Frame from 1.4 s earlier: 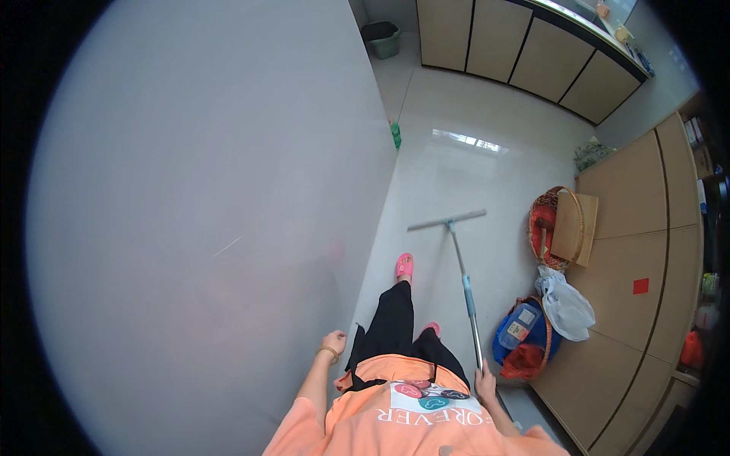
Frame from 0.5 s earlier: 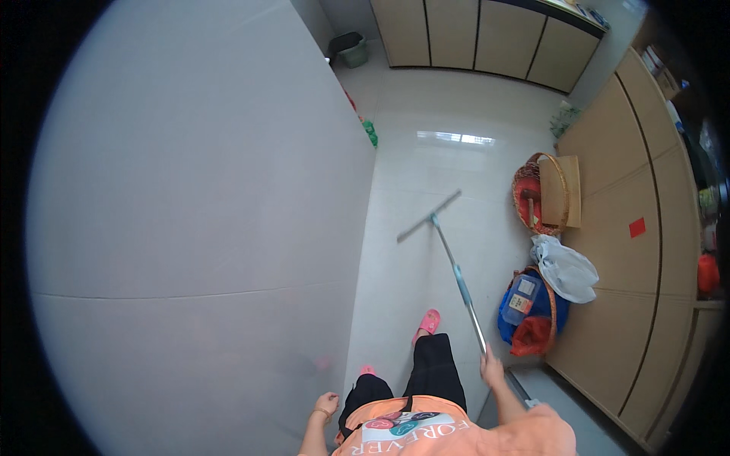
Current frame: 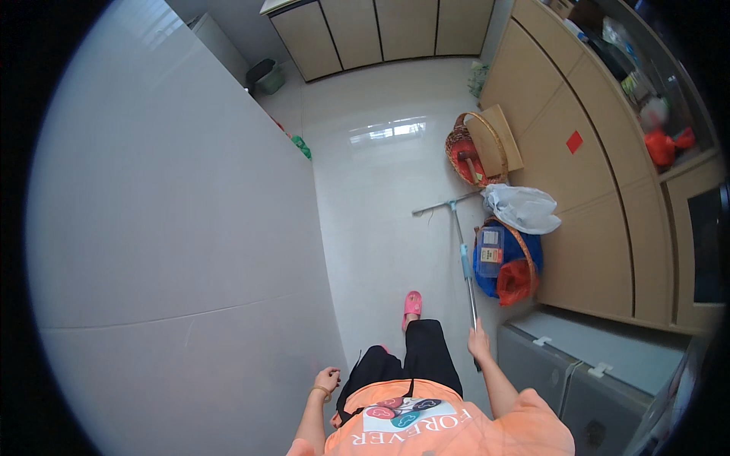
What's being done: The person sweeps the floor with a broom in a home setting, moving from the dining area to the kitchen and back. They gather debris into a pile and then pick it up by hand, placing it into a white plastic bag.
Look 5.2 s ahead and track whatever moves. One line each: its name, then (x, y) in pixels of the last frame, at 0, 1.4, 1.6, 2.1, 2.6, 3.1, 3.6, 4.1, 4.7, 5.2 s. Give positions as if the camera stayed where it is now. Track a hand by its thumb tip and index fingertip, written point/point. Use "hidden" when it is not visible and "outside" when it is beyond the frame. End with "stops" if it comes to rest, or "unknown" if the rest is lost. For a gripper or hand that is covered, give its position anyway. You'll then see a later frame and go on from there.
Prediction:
squeegee broom with metal and blue handle: (465, 260) (404, 324) (403, 366) (428, 394) (386, 422) (385, 344) (386, 438) (395, 428) (453, 445) (456, 407)
left hand: (338, 372)/(339, 371) (358, 373)/(357, 362) (351, 417)/(350, 405) (379, 437)/(381, 427) outside (388, 383)/(383, 371) outside outside outside outside
right hand: (470, 330)/(480, 316) (455, 440)/(453, 440) (461, 437)/(460, 435) (474, 452)/(472, 451) (464, 445)/(463, 443) outside (457, 447)/(460, 443) (410, 445)/(411, 446) outside (457, 432)/(457, 430)

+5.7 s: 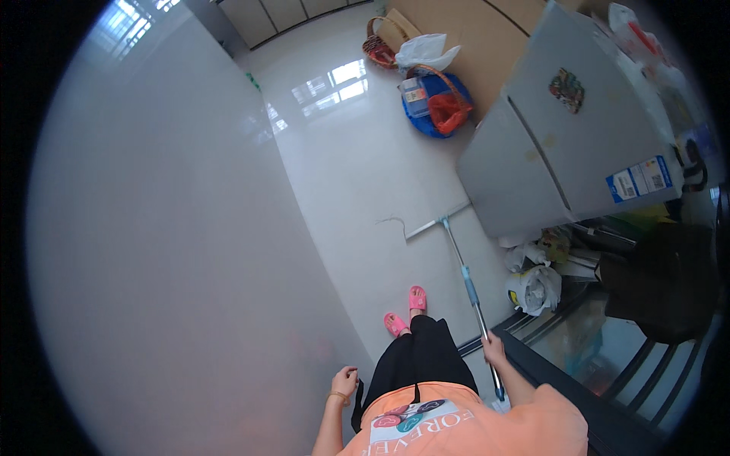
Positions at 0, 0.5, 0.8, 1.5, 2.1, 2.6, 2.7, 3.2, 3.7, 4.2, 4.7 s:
squeegee broom with metal and blue handle: (470, 286) (474, 286) (471, 316) (454, 318) (461, 302) (455, 339) (473, 335) (459, 338) (477, 309) (476, 280) (481, 337)
left hand: (355, 371)/(356, 369) (353, 341)/(353, 339) (342, 314)/(341, 313) (336, 277)/(336, 276) (337, 264)/(337, 263) (347, 264)/(344, 263) (351, 264)/(349, 263) (361, 265)/(362, 261) (402, 277)/(403, 273) (341, 316)/(342, 315) (397, 403)/(396, 400)
right hand: (483, 338)/(483, 337) (474, 339)/(478, 335) (460, 371)/(467, 366) (433, 371)/(433, 368) (433, 346)/(435, 347) (418, 378)/(416, 378) (437, 367)/(433, 371) (431, 365)/(420, 367) (474, 343)/(467, 353) (489, 314)/(488, 324) (508, 371)/(512, 377)

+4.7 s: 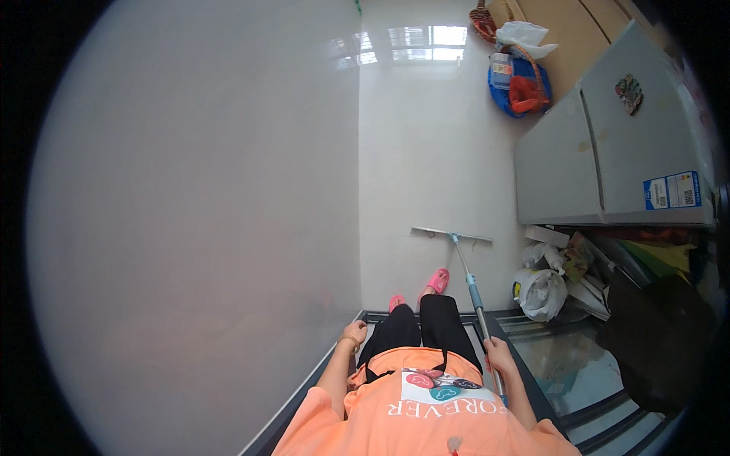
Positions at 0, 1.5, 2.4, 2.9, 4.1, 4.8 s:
squeegee broom with metal and blue handle: (474, 292) (433, 324) (447, 335) (462, 347) (430, 352) (410, 335)
left hand: (365, 327)/(365, 325) (351, 388)/(353, 384) (350, 415)/(353, 412) (342, 392)/(344, 389) (366, 245)/(367, 242) (505, 214)/(503, 213)
right hand: (486, 341)/(486, 350) (459, 371)/(463, 361) (487, 367)/(489, 359) (478, 390)/(485, 383) (393, 402)/(404, 400) (358, 361)/(365, 365)

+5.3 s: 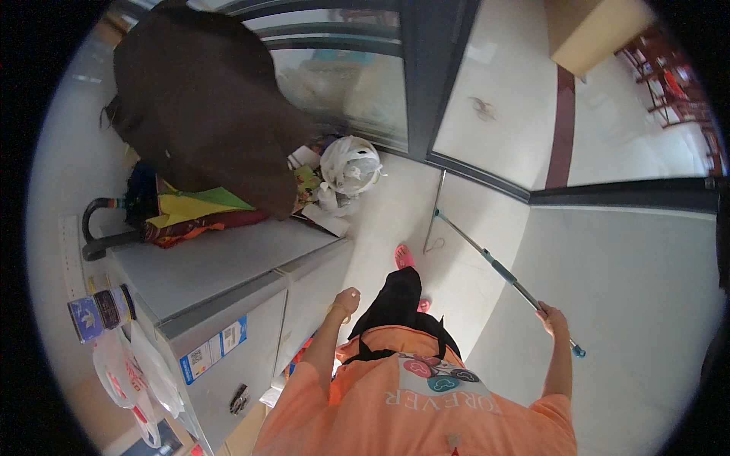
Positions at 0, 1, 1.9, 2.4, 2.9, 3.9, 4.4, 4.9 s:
squeegee broom with metal and blue handle: (498, 267) (489, 318) (414, 227) (444, 170) (513, 175) (543, 165) (560, 143) (547, 140)
left hand: (358, 294)/(358, 294) (365, 313)/(366, 311) (336, 229)/(329, 224) (450, 130)/(443, 124) (570, 166)/(567, 154) (596, 155)/(592, 146) (602, 132)/(598, 123) (589, 119)/(584, 110)
right hand: (538, 312)/(540, 302) (480, 363)/(473, 363) (386, 226)/(372, 234) (449, 177)/(439, 179) (520, 168)/(517, 168) (535, 156)/(534, 161) (546, 137)/(547, 141) (536, 134)/(537, 138)

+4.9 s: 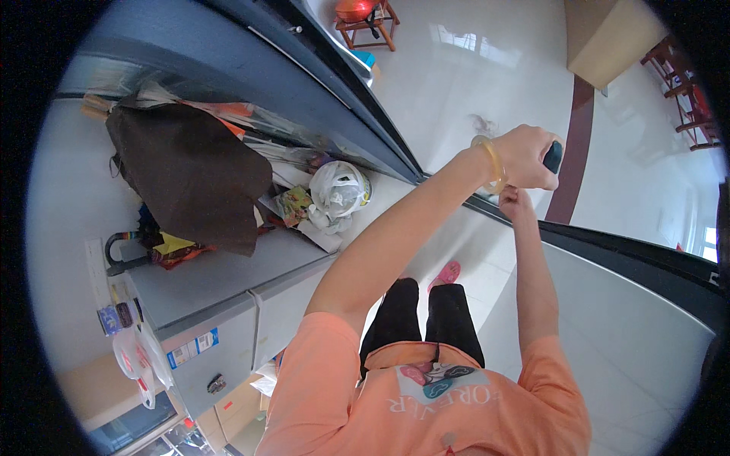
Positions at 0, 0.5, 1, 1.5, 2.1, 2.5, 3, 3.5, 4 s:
squeegee broom with metal and blue handle: (510, 190) (528, 154) (527, 109) (502, 97) (531, 65) (528, 96) (480, 53) outside outside
left hand: (544, 182)/(542, 168) (560, 123)/(554, 114) (543, 60)/(536, 55) (523, 46)/(517, 45) (539, 21)/(534, 17) (480, 55)/(476, 55) (425, 23)/(419, 22) outside (535, 5)/(537, 6)
right hand: (513, 172)/(513, 177) (522, 151)/(520, 153) (517, 114)/(515, 119) (499, 115)/(499, 120) (528, 83)/(525, 91) (511, 125)/(525, 110) (462, 85)/(464, 81) (496, 80)/(491, 73) (609, 128)/(610, 132)

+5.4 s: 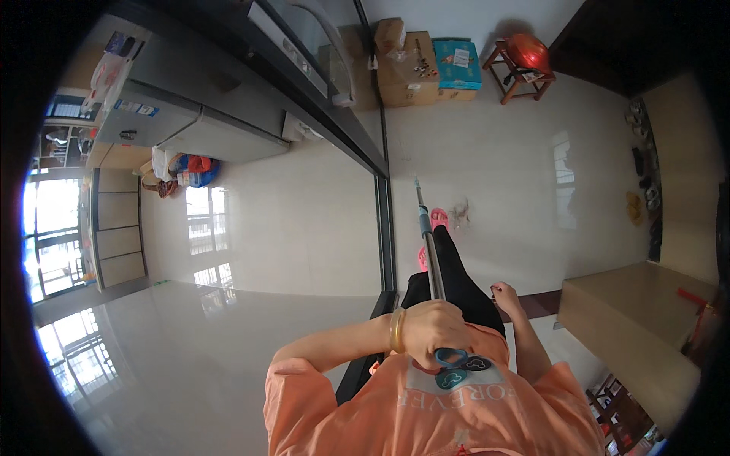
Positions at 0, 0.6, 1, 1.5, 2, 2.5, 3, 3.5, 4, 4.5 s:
squeegee broom with metal and blue handle: (427, 230) (414, 221) (412, 210) (414, 198) (393, 178) (458, 248) (467, 336) (436, 393) (421, 400) (423, 414)
left hand: (443, 363)/(455, 350) (467, 347)/(466, 339) (467, 332)/(469, 317) (486, 309)/(485, 296) (348, 399)/(351, 369) (423, 366)/(411, 342) (431, 411)/(416, 406) (424, 431)/(414, 433) (419, 412)/(417, 421) (402, 449)/(417, 453)
right hand: (494, 288)/(493, 289) (500, 285)/(498, 286) (501, 279)/(499, 281) (506, 266)/(506, 268) (489, 247)/(489, 248) (512, 284)/(512, 285) (551, 273)/(552, 274) (536, 274)/(537, 274) (523, 264)/(525, 259) (504, 265)/(505, 262)

